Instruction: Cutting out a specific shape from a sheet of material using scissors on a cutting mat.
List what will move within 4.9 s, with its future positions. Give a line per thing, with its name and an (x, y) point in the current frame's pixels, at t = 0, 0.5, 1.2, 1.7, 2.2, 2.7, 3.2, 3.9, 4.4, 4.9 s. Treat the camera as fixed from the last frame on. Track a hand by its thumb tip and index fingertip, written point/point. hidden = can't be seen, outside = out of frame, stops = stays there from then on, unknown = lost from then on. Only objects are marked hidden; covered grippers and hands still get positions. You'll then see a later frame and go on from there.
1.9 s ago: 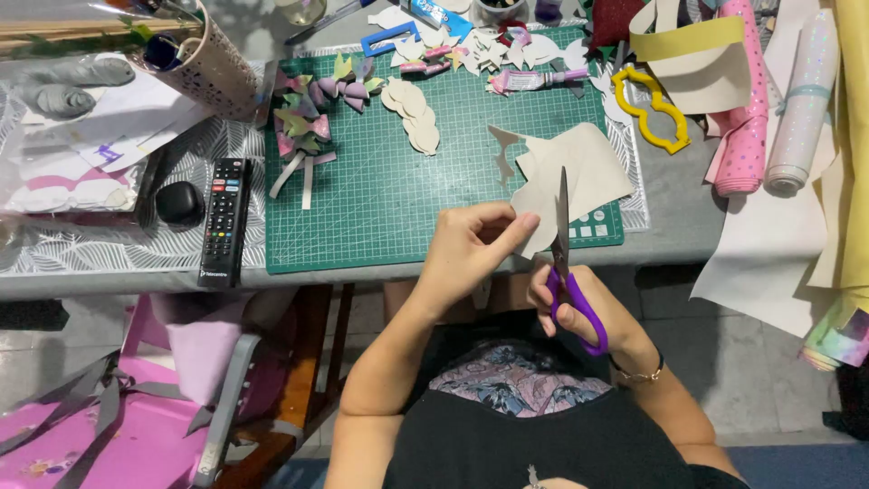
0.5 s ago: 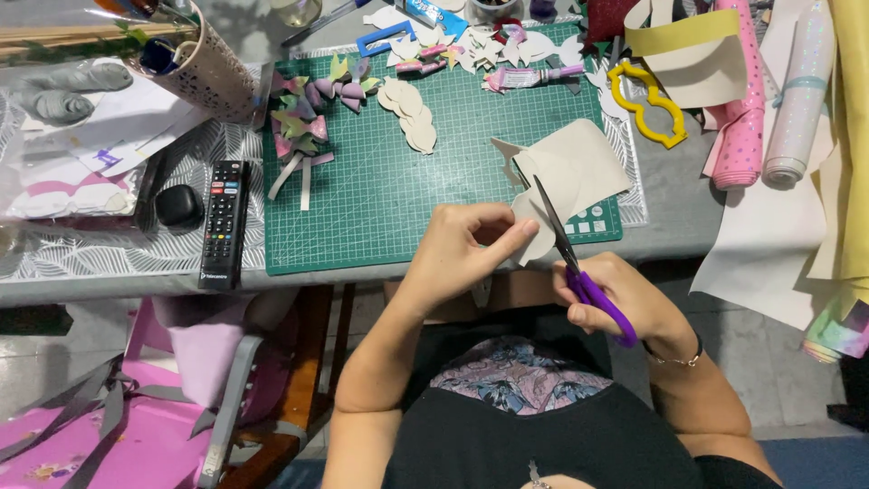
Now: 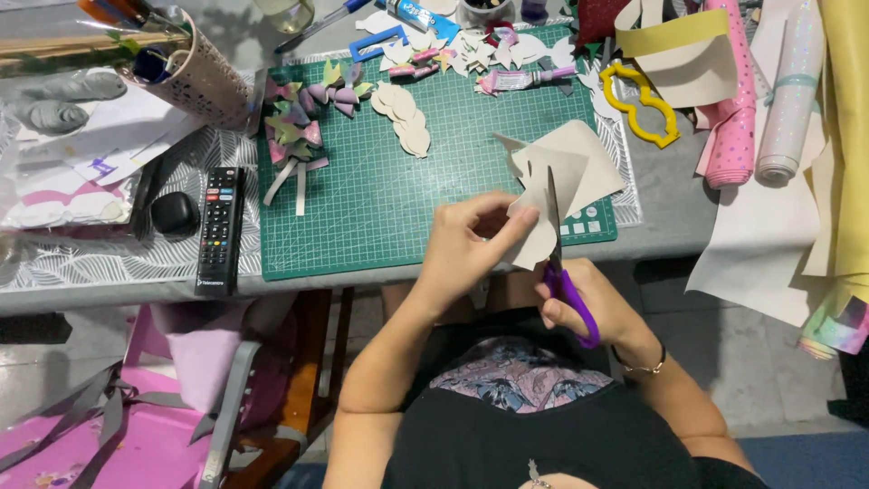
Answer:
cream bow-shaped cutout: (540, 206) (537, 209) (533, 213) (534, 216) (534, 216) (538, 219) (543, 230) stops
left hand: (532, 214)/(532, 212) (527, 222)/(528, 185) (528, 222)/(515, 235) (529, 224)/(515, 242) (532, 224)/(514, 244) (537, 196)/(517, 221) (542, 208)/(524, 237) (549, 213)/(535, 252) (538, 202)/(532, 225) (549, 216)/(532, 244)
right hand: (534, 309)/(546, 314) (526, 306)/(538, 319) (534, 306)/(537, 309) (525, 301)/(537, 321) (524, 294)/(542, 322) (525, 294)/(538, 320) (535, 305)/(530, 294) (529, 300)/(517, 291) (528, 293)/(519, 293) (519, 300)/(516, 290)

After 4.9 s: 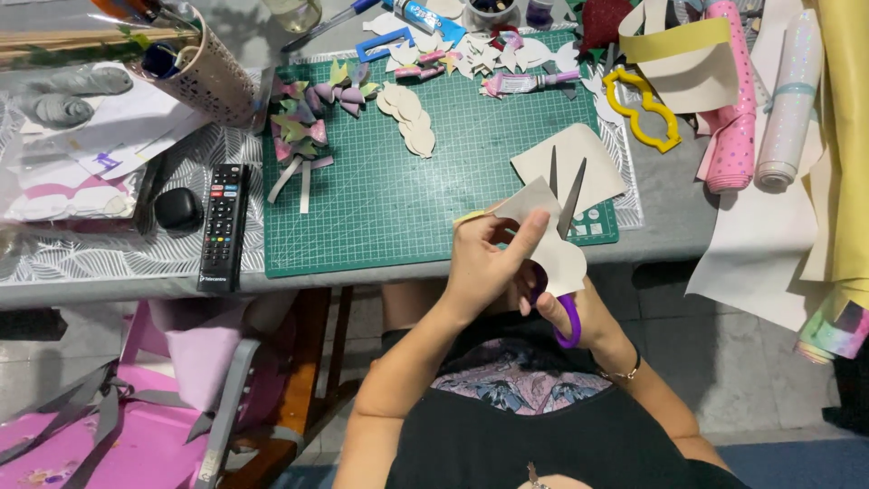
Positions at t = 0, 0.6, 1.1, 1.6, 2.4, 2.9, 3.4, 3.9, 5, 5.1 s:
cream bow-shaped cutout: (547, 236) (534, 231) (537, 236) (529, 241) (525, 240) (522, 241) (520, 244) (531, 255) (532, 243) (522, 227)
left hand: (557, 217)/(539, 245) (531, 209)/(517, 236) (544, 214)/(523, 239) (542, 218)/(510, 248) (539, 222)/(506, 251) (536, 226)/(505, 251) (535, 228)/(506, 254) (545, 214)/(509, 252) (536, 217)/(518, 243) (529, 211)/(520, 223)
right hand: (525, 300)/(521, 291) (530, 297)/(539, 326) (540, 293)/(547, 321) (539, 297)/(540, 313) (547, 312)/(555, 310) (547, 308)/(568, 301) (551, 311)/(576, 305) (535, 306)/(549, 317) (522, 287)/(536, 311) (521, 291)/(533, 300)

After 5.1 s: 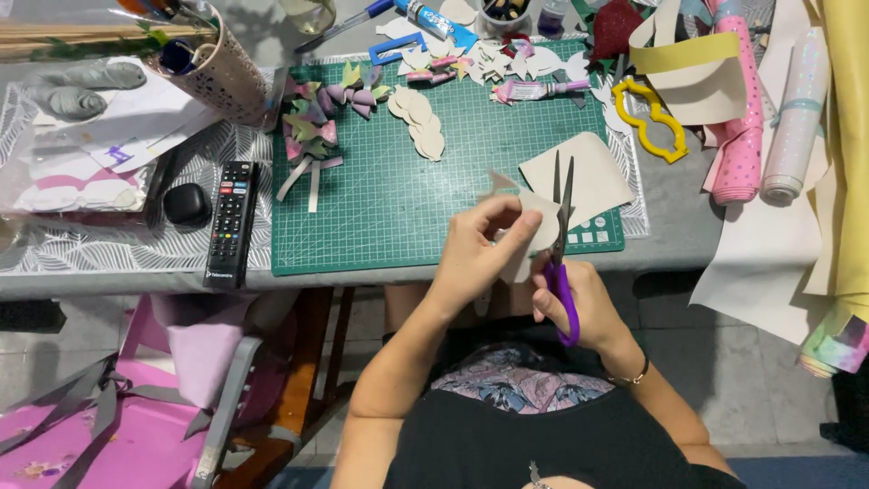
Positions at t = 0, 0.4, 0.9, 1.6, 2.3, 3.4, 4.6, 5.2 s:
cream bow-shaped cutout: (531, 231) (523, 222) (525, 228) (522, 224) (536, 166) (545, 154) (541, 155) (521, 183)
left hand: (538, 215)/(529, 227) (525, 201)/(529, 207) (530, 214)/(536, 218) (524, 208)/(532, 214) (542, 199)/(544, 196) (538, 207)/(544, 202) (544, 204)/(546, 200) (536, 214)/(536, 218)
right hand: (527, 296)/(539, 305) (543, 309)/(558, 298) (545, 305)/(564, 295) (539, 299)/(564, 302) (522, 277)/(537, 286) (540, 301)/(550, 284) (534, 300)/(548, 293) (530, 295)/(522, 290)

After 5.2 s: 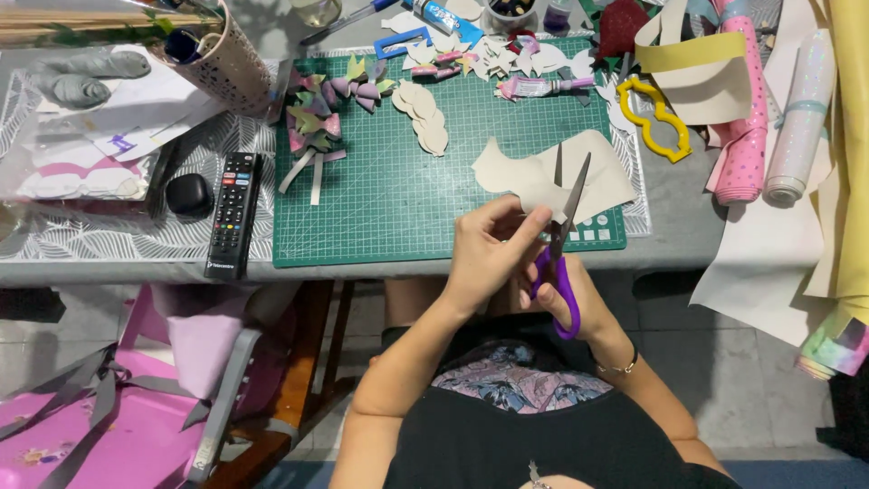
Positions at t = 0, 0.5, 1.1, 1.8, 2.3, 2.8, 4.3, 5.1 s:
cream bow-shaped cutout: (525, 181) (526, 177) (534, 173) (545, 171) (552, 172) (562, 175) (566, 186) (572, 192)
left hand: (539, 212)/(539, 216) (541, 214)/(540, 213) (544, 212)/(539, 223) (543, 206)/(521, 161) (546, 209)/(526, 152) (549, 211)/(534, 156) (556, 216)/(555, 215) (554, 218)/(557, 221)
right hand: (533, 293)/(525, 288) (538, 293)/(535, 298) (546, 300)/(539, 290) (540, 297)/(541, 296) (547, 296)/(546, 294) (542, 302)/(541, 290) (549, 298)/(550, 295) (545, 304)/(557, 294)

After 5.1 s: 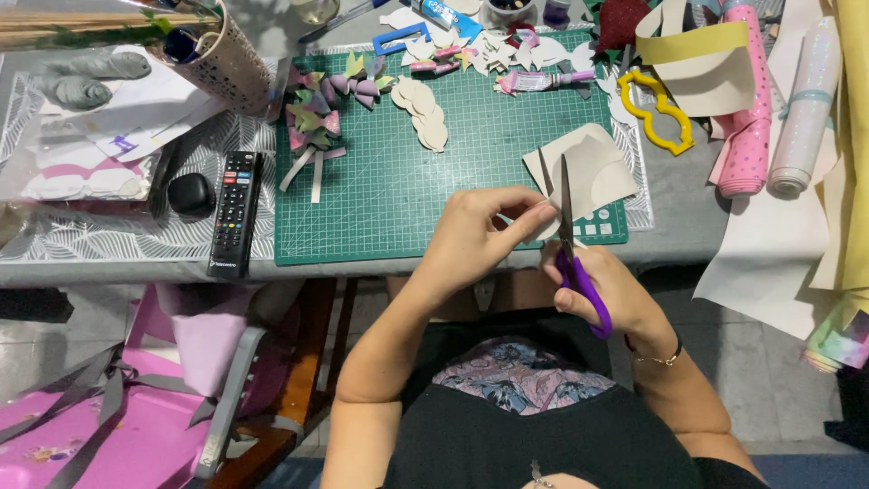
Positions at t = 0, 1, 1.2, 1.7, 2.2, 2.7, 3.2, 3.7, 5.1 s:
cream bow-shaped cutout: (569, 183) (568, 191) (560, 196) (559, 201) (555, 200) (553, 204) (567, 204) (562, 205) (550, 217)
left hand: (551, 210)/(554, 213) (546, 202)/(544, 204) (553, 203)/(554, 205) (553, 209)/(551, 211) (552, 207)/(549, 210) (550, 186)/(548, 188) (556, 198)/(550, 203) (549, 196)/(546, 203) (548, 200)/(546, 203)
right hand: (544, 297)/(556, 287) (552, 301)/(576, 299) (542, 291)/(557, 297) (527, 283)/(539, 290) (525, 277)/(543, 306) (526, 288)/(540, 302) (540, 290)/(527, 280) (543, 281)/(529, 282) (533, 287)/(541, 297)

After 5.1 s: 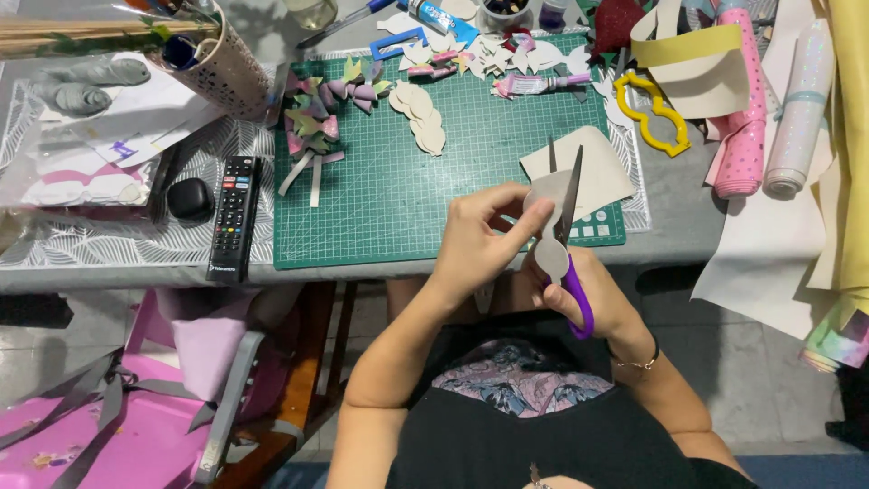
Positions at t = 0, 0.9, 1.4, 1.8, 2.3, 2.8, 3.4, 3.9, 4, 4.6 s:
purple-handled scissors: (562, 243) (563, 246) (564, 250) (566, 251) (572, 253) (567, 249) (554, 228) (603, 181) (608, 168) (607, 143)
cream bow-shaped cutout: (550, 221) (544, 230) (538, 230) (537, 236) (530, 245) (535, 244) (545, 219) (525, 185) (522, 178) (458, 156)
small yellow offcut: hidden hidden hidden hidden hidden hidden hidden (503, 199) (503, 199) (552, 184)
left hand: (548, 205)/(545, 208) (547, 212)/(549, 213) (544, 211)/(547, 215) (545, 216)/(548, 218) (547, 224)/(545, 234) (545, 215)/(548, 221) (542, 195)/(547, 203) (519, 152)/(518, 164) (516, 148)/(517, 159) (551, 197)/(549, 205)
right hand: (533, 292)/(541, 301) (543, 294)/(544, 305) (547, 304)/(558, 308) (550, 303)/(554, 303) (562, 307)/(581, 305) (549, 308)/(567, 308) (521, 271)/(538, 291) (541, 192)/(571, 204) (538, 180)/(571, 194) (551, 184)/(585, 172)

